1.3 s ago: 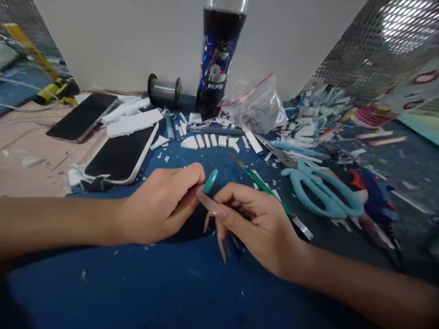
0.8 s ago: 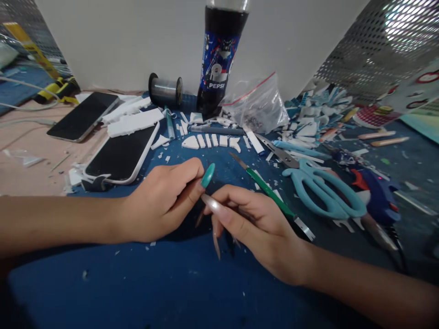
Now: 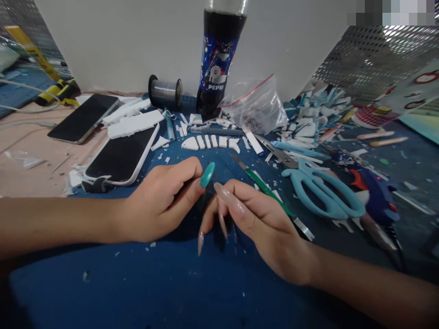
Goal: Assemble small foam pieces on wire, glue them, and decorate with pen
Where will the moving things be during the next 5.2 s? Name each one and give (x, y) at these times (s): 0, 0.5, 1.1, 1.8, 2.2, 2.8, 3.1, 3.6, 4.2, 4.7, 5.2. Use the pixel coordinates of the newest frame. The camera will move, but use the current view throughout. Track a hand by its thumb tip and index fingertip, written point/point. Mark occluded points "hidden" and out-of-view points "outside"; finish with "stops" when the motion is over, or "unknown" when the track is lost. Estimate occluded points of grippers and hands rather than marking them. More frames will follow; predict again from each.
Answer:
thin wire with small beads: (234, 236) (229, 231) (228, 227) (227, 232) (229, 232) (231, 230) (229, 230) (228, 225) (218, 193) stops
left hand: (203, 179)/(196, 195) (203, 180)/(196, 194) (195, 161)/(185, 171) (196, 177)/(189, 182) (197, 177)/(190, 177) (195, 176)/(190, 180) (198, 171)/(193, 177) (212, 171)/(196, 190) (209, 177)/(198, 197) stops
right hand: (222, 193)/(221, 222) (219, 188)/(224, 211) (225, 179)/(237, 207) (227, 178)/(241, 209) (228, 177)/(241, 207) (232, 172)/(243, 201) (232, 174)/(243, 203) (233, 176)/(243, 208) (230, 191)/(231, 222) (230, 197)/(231, 221) (228, 199)/(228, 218)

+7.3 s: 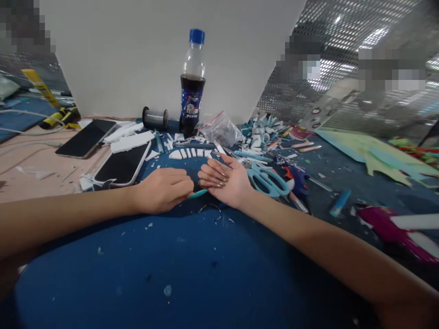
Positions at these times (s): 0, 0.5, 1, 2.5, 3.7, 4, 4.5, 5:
thin wire with small beads: (211, 207) (203, 199) (201, 201) (201, 196) (198, 193) (199, 195) stops
left hand: (193, 190)/(182, 198) (194, 165)/(182, 188) (191, 181)/(183, 195) (198, 201)/(184, 213) (188, 164)/(184, 177) (199, 224)/(208, 185) stops
right hand: (217, 152)/(227, 172) (216, 153)/(227, 172) (214, 152)/(224, 171) (207, 165)/(224, 173) (199, 166)/(202, 182) (204, 162)/(213, 173) (203, 168)/(212, 173) (203, 171)/(211, 173)

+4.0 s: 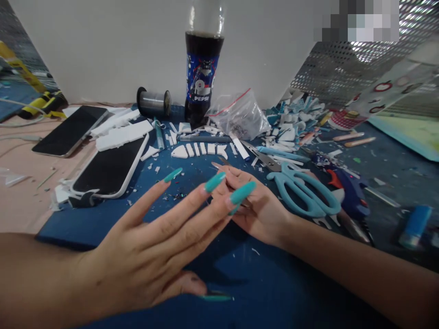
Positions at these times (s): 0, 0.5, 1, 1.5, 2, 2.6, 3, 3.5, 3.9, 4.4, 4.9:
thin wire with small beads: (211, 225) (212, 225) (213, 225) (214, 221) (214, 221) (215, 221) (212, 214) (212, 217) (212, 216) (212, 216) (207, 216)
left hand: (210, 274)/(225, 211) (210, 266)/(227, 204) (209, 262)/(227, 203) (203, 240)/(222, 192) (199, 248)/(224, 198) (200, 250)/(225, 198) (192, 218)/(198, 182) (193, 219)/(178, 220) (170, 221)/(176, 231) (194, 176)/(183, 198) (190, 174)/(170, 189)
right hand: (218, 169)/(232, 187) (216, 177)/(231, 188) (216, 182)/(230, 189) (220, 175)/(236, 191) (217, 178)/(235, 193) (219, 176)/(236, 195) (218, 172)/(235, 194) (219, 171)/(240, 194) (219, 171)/(239, 194) (220, 170)/(237, 194) (216, 180)/(226, 203)

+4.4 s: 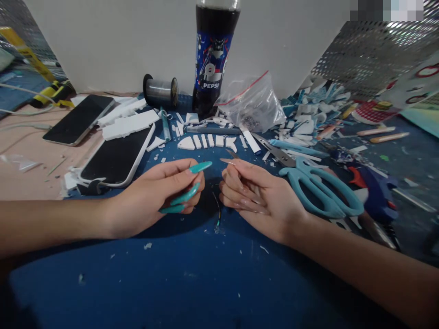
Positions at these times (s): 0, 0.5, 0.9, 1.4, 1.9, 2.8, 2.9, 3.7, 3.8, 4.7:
left hand: (201, 168)/(189, 190) (197, 165)/(175, 180) (197, 163)/(168, 175) (199, 161)/(170, 174) (198, 161)/(169, 174) (197, 162)/(169, 173) (198, 161)/(168, 173) (207, 170)/(197, 188) (209, 172)/(198, 188) (211, 172)/(198, 192)
right hand: (229, 162)/(248, 188) (224, 172)/(235, 197) (222, 172)/(234, 197) (221, 172)/(233, 197) (220, 174)/(232, 199) (219, 176)/(232, 201) (219, 176)/(232, 201) (230, 175)/(231, 201) (229, 177)/(230, 205) (224, 182)/(224, 208)

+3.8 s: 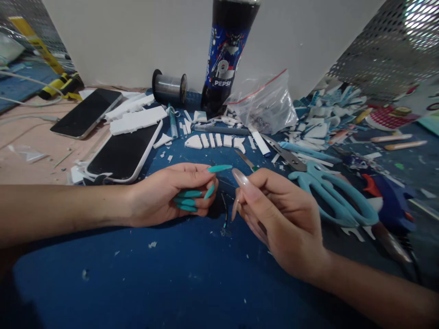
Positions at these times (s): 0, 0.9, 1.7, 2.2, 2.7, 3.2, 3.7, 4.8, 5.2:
thin wire with small beads: (226, 209) (227, 208) (227, 211) (228, 214) (226, 200) (224, 195) (223, 204) (229, 205) (230, 206)
left hand: (219, 173)/(208, 189) (222, 173)/(208, 193) (231, 172)/(207, 194) (227, 182)/(210, 207) (211, 175)/(194, 198) (209, 176)/(191, 199) (208, 164)/(200, 186) (208, 209)/(217, 192) (207, 211)/(218, 195)
right hand: (243, 180)/(242, 209) (237, 185)/(235, 212) (232, 183)/(237, 209) (231, 183)/(235, 209) (232, 182)/(235, 213) (242, 175)/(225, 202) (233, 169)/(234, 189) (234, 179)/(250, 195) (236, 173)/(245, 189)

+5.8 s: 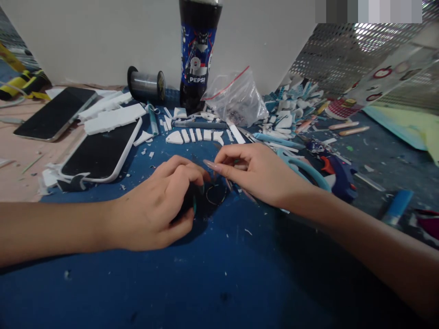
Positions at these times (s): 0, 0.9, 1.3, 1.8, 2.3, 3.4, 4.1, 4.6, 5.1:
thin wire with small beads: (213, 201) (208, 200) (202, 198) (199, 197) (199, 201) (212, 203) stops
left hand: (189, 203)/(203, 191) (175, 143)/(178, 163) (177, 131)/(160, 160) (186, 138)/(169, 173) (192, 150)/(173, 175) (187, 137)/(164, 163) (172, 152)/(161, 161) (172, 169)/(171, 169) (169, 169)/(171, 174)
right hand: (209, 165)/(218, 177) (207, 156)/(218, 173) (208, 159)/(215, 185) (200, 183)/(214, 208) (198, 187)/(208, 208) (209, 160)/(212, 185) (217, 150)/(222, 173) (215, 152)/(220, 174) (217, 154)/(221, 175)

